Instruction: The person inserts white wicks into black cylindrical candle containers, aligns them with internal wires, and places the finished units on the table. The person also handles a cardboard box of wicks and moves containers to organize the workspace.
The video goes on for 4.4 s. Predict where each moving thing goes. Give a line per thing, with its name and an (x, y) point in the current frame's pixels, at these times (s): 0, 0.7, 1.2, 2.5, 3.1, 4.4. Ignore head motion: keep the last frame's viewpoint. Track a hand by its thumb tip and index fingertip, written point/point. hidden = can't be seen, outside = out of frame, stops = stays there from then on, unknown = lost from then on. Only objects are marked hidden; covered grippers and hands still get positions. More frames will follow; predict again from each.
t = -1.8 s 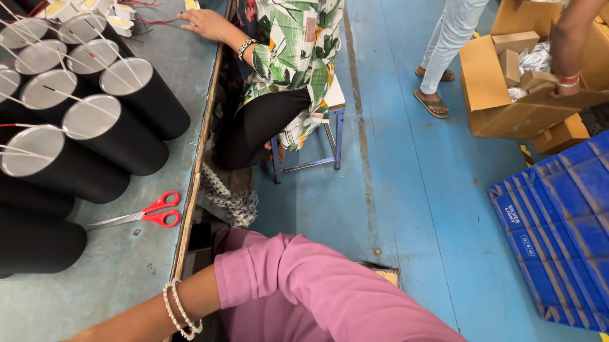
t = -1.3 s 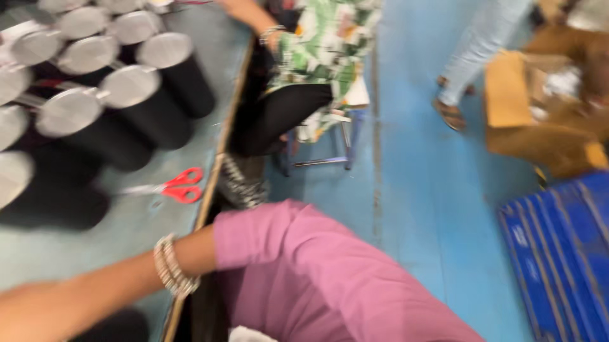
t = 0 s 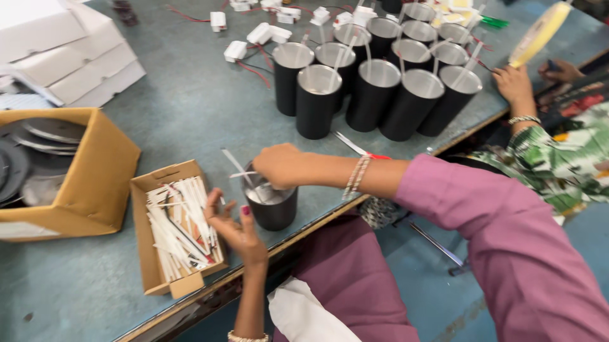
black cylindrical container: (272, 198) (268, 197) (275, 197) (288, 150) (305, 124) (296, 102)
left hand: (245, 208)/(213, 193) (286, 218)/(235, 194) (279, 174)/(269, 169) (318, 167)/(269, 139) (325, 147)/(283, 110) outside
right hand: (276, 182)/(267, 176) (262, 165)/(262, 158) (270, 164)/(270, 155) (332, 168)/(332, 170) (326, 169)/(327, 172) (308, 155)/(311, 158)

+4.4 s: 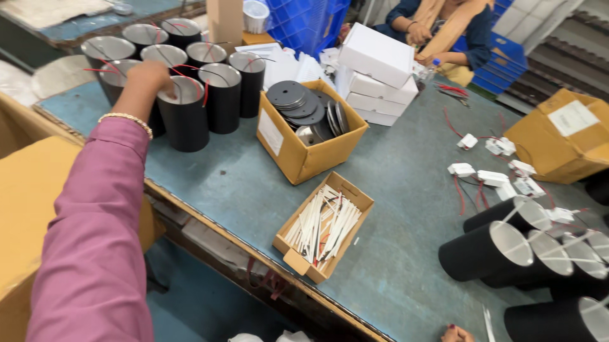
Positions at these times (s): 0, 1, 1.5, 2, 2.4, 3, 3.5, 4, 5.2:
black cylindrical container: (184, 113) hidden hidden hidden outside outside outside stops
black cylindrical container: (164, 65) hidden hidden hidden (463, 279) (473, 282) stops
black cylindrical container: (120, 84) hidden hidden hidden (389, 229) (405, 261) stops
right hand: (452, 301)/(450, 306) (444, 328)/(445, 327) (464, 332)/(464, 332) outside outside outside outside outside outside

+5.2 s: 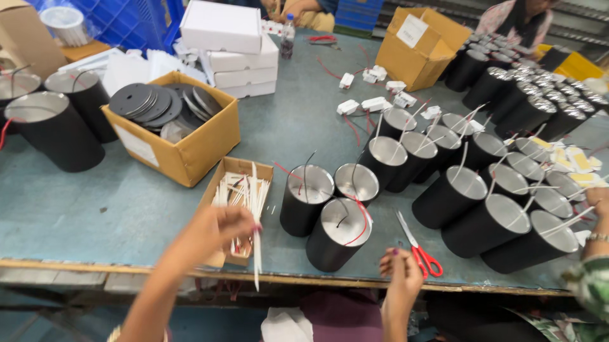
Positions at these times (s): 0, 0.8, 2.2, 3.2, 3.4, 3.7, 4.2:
thin white wick tube: (256, 237) (408, 243) (431, 189) (432, 194) (430, 188) (425, 200) (411, 198)
thin white wick tube: (255, 204) (354, 198) hidden hidden hidden hidden hidden
left hand: (254, 227)/(253, 236) (358, 211)/(356, 212) (370, 217)/(374, 211) (371, 219)/(373, 214) (371, 218)/(373, 212) (371, 217)/(372, 211) (358, 233)/(353, 226)
right hand: (392, 252)/(382, 252) (386, 266)/(378, 261) (406, 201)/(407, 196) (407, 205)/(406, 199) (406, 207)/(403, 200) (395, 209)/(391, 209) (387, 210)/(382, 208)

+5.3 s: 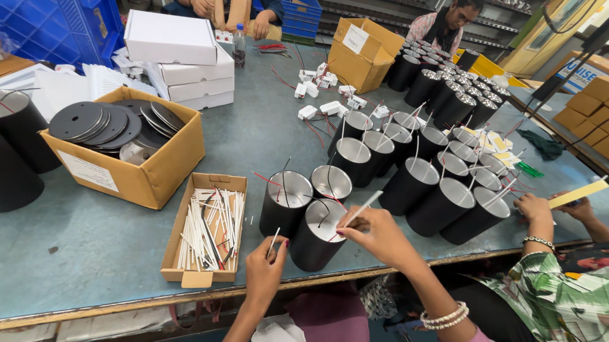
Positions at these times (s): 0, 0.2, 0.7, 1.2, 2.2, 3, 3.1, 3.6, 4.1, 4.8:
thin white wick tube: (356, 215) (340, 200) (323, 196) (314, 186) (330, 216) (323, 215) (328, 218) hidden hidden (337, 233)
thin white wick tube: (273, 241) (272, 238) (272, 236) (277, 239) (276, 240) (272, 240) (264, 239) (326, 214) (330, 221) (246, 187)
left hand: (285, 244)/(284, 243) (283, 244)/(282, 242) (283, 246)/(282, 244) (285, 248)/(283, 246) (285, 248)/(282, 245) (273, 243)/(281, 244) (275, 241)/(282, 241) (341, 227)/(335, 218) (336, 226)/(336, 222) (245, 181)/(260, 174)
right hand: (340, 233)/(341, 231) (330, 233)/(336, 233) (331, 241)/(329, 236) (323, 227)/(321, 223) (324, 239)/(324, 238) (321, 238)/(325, 235) (320, 236)/(322, 230) (346, 213)/(344, 211) (345, 212)/(348, 214) (318, 209)/(314, 207)

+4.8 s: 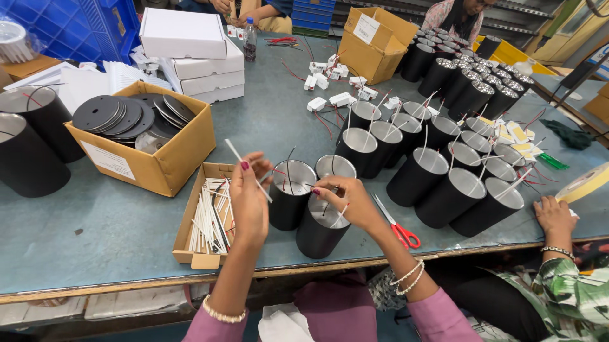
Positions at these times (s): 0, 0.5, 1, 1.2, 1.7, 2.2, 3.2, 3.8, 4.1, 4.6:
thin white wick tube: (248, 170) (274, 169) (277, 170) (278, 168) (281, 157) (315, 154) (358, 180) (338, 185) (336, 187) (315, 183)
left hand: (248, 165)/(262, 158) (262, 159)/(269, 152) (265, 158)/(272, 152) (265, 159)/(273, 152) (288, 158)/(290, 144) (328, 173)/(326, 154) (329, 199)/(330, 191) (321, 200)/(329, 196) (321, 200)/(325, 199) (320, 192)/(321, 190)
right hand: (319, 192)/(315, 190) (318, 191)/(311, 190) (318, 191)/(311, 190) (318, 191)/(311, 191) (320, 189)/(313, 189) (326, 185)/(322, 181) (344, 189)/(345, 184) (334, 197)/(335, 193) (334, 201)/(334, 198) (324, 202)/(326, 199)

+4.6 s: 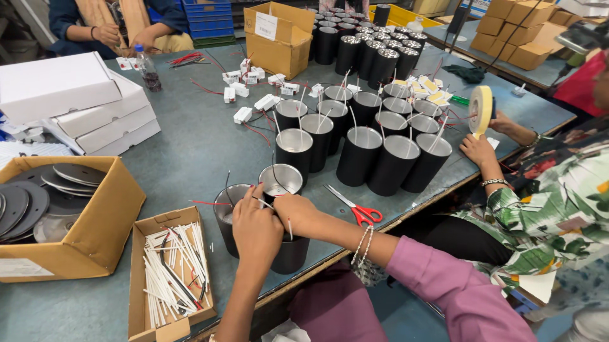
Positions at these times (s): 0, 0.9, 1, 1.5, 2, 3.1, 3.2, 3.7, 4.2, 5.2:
black cylindrical container: (289, 241) (294, 232) (293, 231) (437, 189) (438, 179) (454, 147) stops
black cylindrical container: (280, 183) (280, 183) (280, 183) (280, 183) (280, 183) (280, 183) (280, 183) (283, 200) (294, 230) (281, 244)
thin white wick tube: (265, 203) (287, 213) (287, 213) (287, 213) (287, 213) hidden hidden hidden hidden hidden
left hand: (273, 214)/(273, 211) (258, 269)/(259, 261) (260, 268)/(261, 261) (264, 267)/(268, 261) (259, 269)/(264, 264) (271, 265)/(273, 260) (270, 267)/(270, 262) (192, 299)/(189, 291) (199, 265)/(187, 266) (196, 279)/(196, 280)
right hand: (282, 219)/(282, 214) (279, 266)/(311, 219) (280, 264)/(312, 220) (410, 205)/(453, 191) (422, 196)/(452, 175) (462, 171)/(458, 168) (446, 184)/(444, 182) (277, 226)/(289, 189) (278, 254)/(312, 221) (315, 274)/(311, 264)

